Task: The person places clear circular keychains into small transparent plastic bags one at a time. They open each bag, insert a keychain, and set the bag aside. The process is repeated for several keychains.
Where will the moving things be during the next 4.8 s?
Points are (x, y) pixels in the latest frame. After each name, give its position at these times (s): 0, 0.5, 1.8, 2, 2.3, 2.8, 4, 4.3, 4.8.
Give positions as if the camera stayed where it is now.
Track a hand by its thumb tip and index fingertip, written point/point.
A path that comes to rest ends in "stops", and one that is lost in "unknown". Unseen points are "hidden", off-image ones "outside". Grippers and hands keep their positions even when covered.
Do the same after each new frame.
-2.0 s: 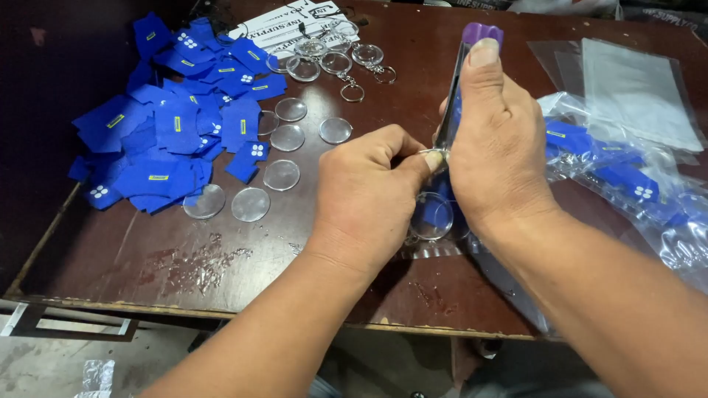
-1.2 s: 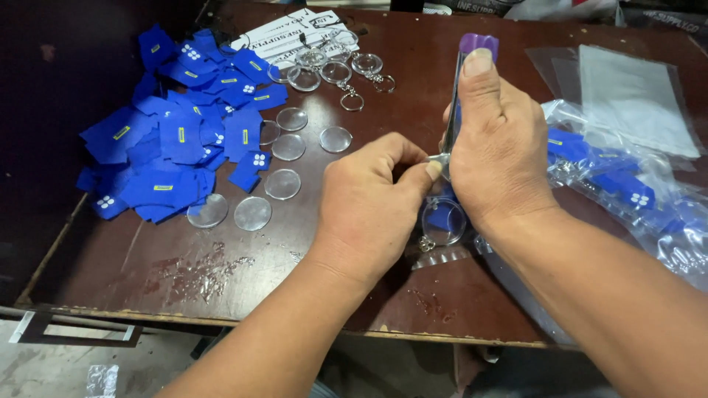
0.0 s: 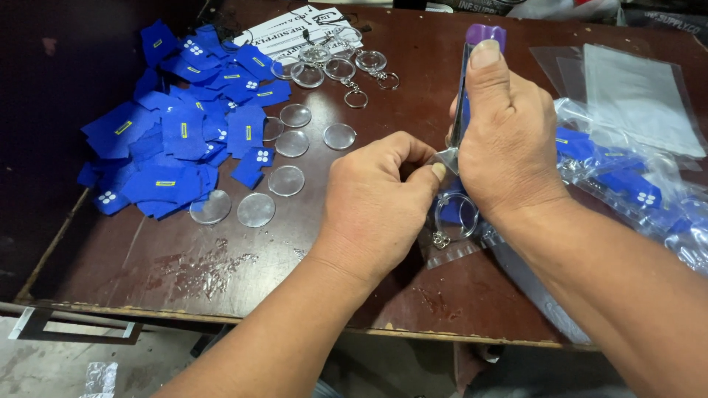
purple and metal stapler: (468, 94) (496, 71) (463, 128) stops
small clear bag with keychain and blue pieces: (456, 214) (472, 203) (452, 184) (453, 179) (468, 167) (603, 153) (652, 201) (639, 184) (606, 158)
bunch of filled clear bags: (639, 190) (639, 190) (639, 190) (639, 190) (639, 190) (639, 190) (693, 220) (679, 203) (649, 184)
left hand: (436, 170)/(441, 173) (432, 168)/(437, 177) (419, 151)/(417, 167) (438, 159)/(424, 146) (424, 161)/(422, 146) (426, 164)/(425, 156) (429, 165)/(430, 159) stops
right hand: (490, 41)/(453, 121) (514, 4)/(484, 73) (473, 171)/(482, 168) (482, 161)/(489, 165) (504, 147)/(510, 150) (661, 131)/(679, 119) (659, 231)/(652, 189) (640, 216)/(637, 175) (595, 176)/(610, 154)

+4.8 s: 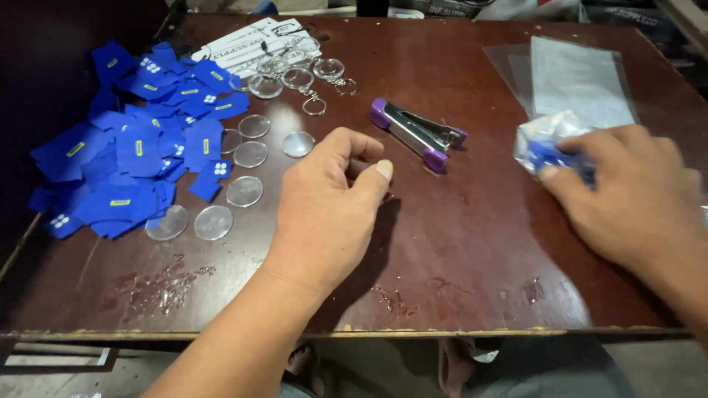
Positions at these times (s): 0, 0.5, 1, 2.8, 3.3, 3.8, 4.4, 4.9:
small clear bag with keychain and blue pieces: (556, 149) (549, 136) stops
bunch of filled clear bags: (584, 171) (621, 199) stops
empty transparent plastic bag: hidden hidden hidden hidden hidden (588, 20) (395, 168) (395, 205)
left hand: (381, 168)/(384, 164) (380, 166)/(383, 164) (382, 168)/(386, 166) (380, 166)/(386, 165) (381, 163)/(387, 164) (379, 152)/(383, 154) (400, 145)/(393, 149) (351, 141)/(359, 134)
right hand: (548, 167)/(563, 145) (618, 128)/(618, 95) (664, 126)/(654, 101) unknown

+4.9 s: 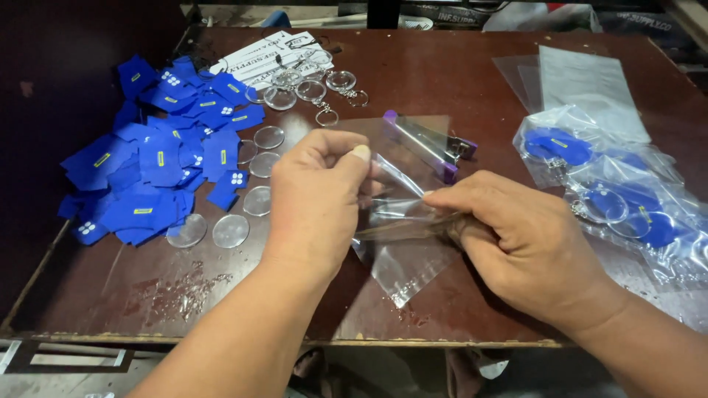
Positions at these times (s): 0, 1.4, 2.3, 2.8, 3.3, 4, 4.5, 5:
empty transparent plastic bag: (404, 216) (439, 254) (435, 265) (436, 253) (435, 242) (433, 249) stops
left hand: (361, 154)/(369, 147) (405, 181)/(406, 201) (399, 186)/(406, 199) (398, 173)/(404, 183) (397, 179)/(403, 193) (396, 187)/(399, 200) (396, 186)/(406, 193) (396, 187)/(403, 197)
right hand: (465, 218)/(428, 199) (451, 160)/(450, 171) (419, 186)/(426, 201) (443, 166)/(440, 149) (456, 160)/(459, 174) (429, 178)/(439, 189) (462, 161)/(463, 178) (423, 186)/(432, 201)

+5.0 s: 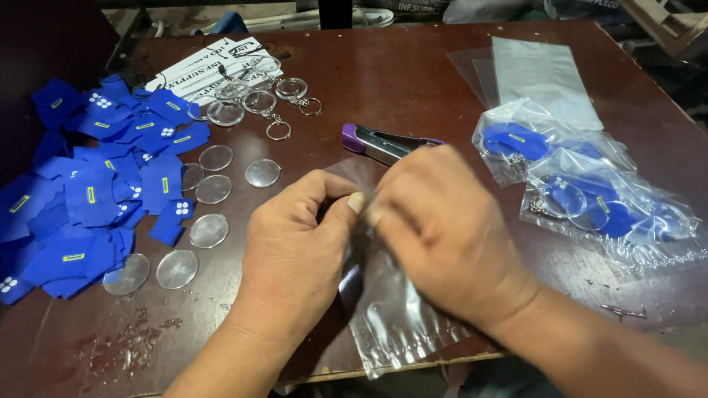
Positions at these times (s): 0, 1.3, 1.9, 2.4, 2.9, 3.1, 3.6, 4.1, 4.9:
empty transparent plastic bag: (393, 268) (399, 266) (399, 265) (401, 264) (386, 276) (399, 267) (381, 279) (384, 303) (405, 279)
left hand: (352, 201)/(360, 211) (355, 202)/(366, 213) (355, 203)/(365, 212) (357, 206)/(361, 221) (353, 195)/(357, 220) (353, 188)/(358, 223) (340, 190)/(347, 205) (363, 210)/(368, 216) (350, 201)/(362, 204)
right hand: (376, 203)/(387, 217) (405, 182)/(408, 198) (412, 172)/(415, 183) (420, 167)/(409, 171) (384, 201)/(386, 220) (408, 172)/(412, 200) (417, 172)/(412, 188) (384, 208)/(382, 220) (424, 165)/(420, 185)

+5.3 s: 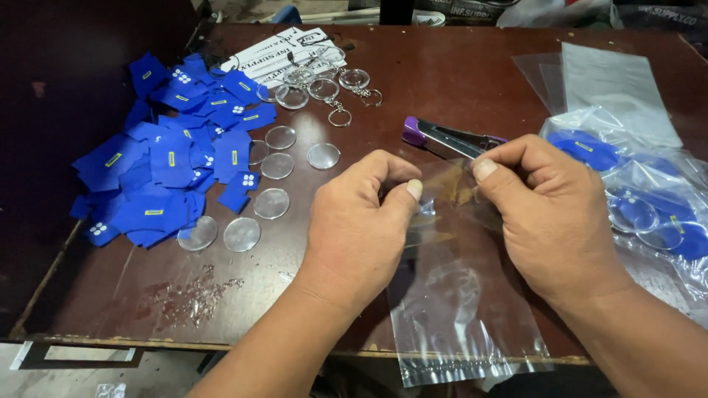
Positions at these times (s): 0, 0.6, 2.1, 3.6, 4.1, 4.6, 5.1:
empty transparent plastic bag: (456, 273) (449, 263) (439, 274) (380, 233) (385, 236) (398, 235) (385, 243)
clear round keychain with metal ring: (324, 90) (324, 90) (345, 134) (395, 170) (420, 186) (432, 194) (452, 191)
left hand: (409, 188)/(420, 191) (407, 182)/(406, 128) (353, 201)/(366, 196) (317, 170)/(316, 179) (332, 178)/(331, 179) (336, 181)/(336, 184) (334, 181)/(343, 172)
right hand: (482, 164)/(474, 180) (485, 161)/(476, 174) (468, 172)/(460, 193) (412, 190)/(436, 205) (421, 181)/(418, 186) (441, 165)/(437, 169) (438, 194)/(458, 176)

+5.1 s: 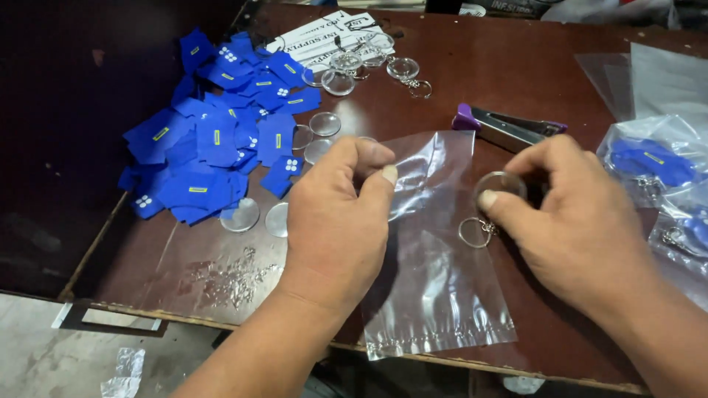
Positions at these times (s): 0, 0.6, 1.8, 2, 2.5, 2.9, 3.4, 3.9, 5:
empty transparent plastic bag: (431, 243) (429, 253) (431, 262) (434, 266) (426, 260) (425, 253) stops
clear round keychain with metal ring: (500, 193) (546, 167) (567, 158) (528, 177) (539, 170) (545, 159) (541, 162) (548, 161) (551, 163)
left hand: (384, 173)/(392, 165) (389, 179)/(398, 179) (401, 188)/(409, 183) (399, 188)/(408, 194) (394, 186)/(402, 190) (388, 183)/(395, 188) stops
right hand: (488, 196)/(511, 178) (541, 163)/(539, 152) (564, 151)/(547, 164) (530, 166)/(509, 176) (540, 157)/(521, 172) (541, 156)/(529, 170) (541, 158)/(526, 168) (548, 157)/(531, 168) (550, 156)/(535, 169)

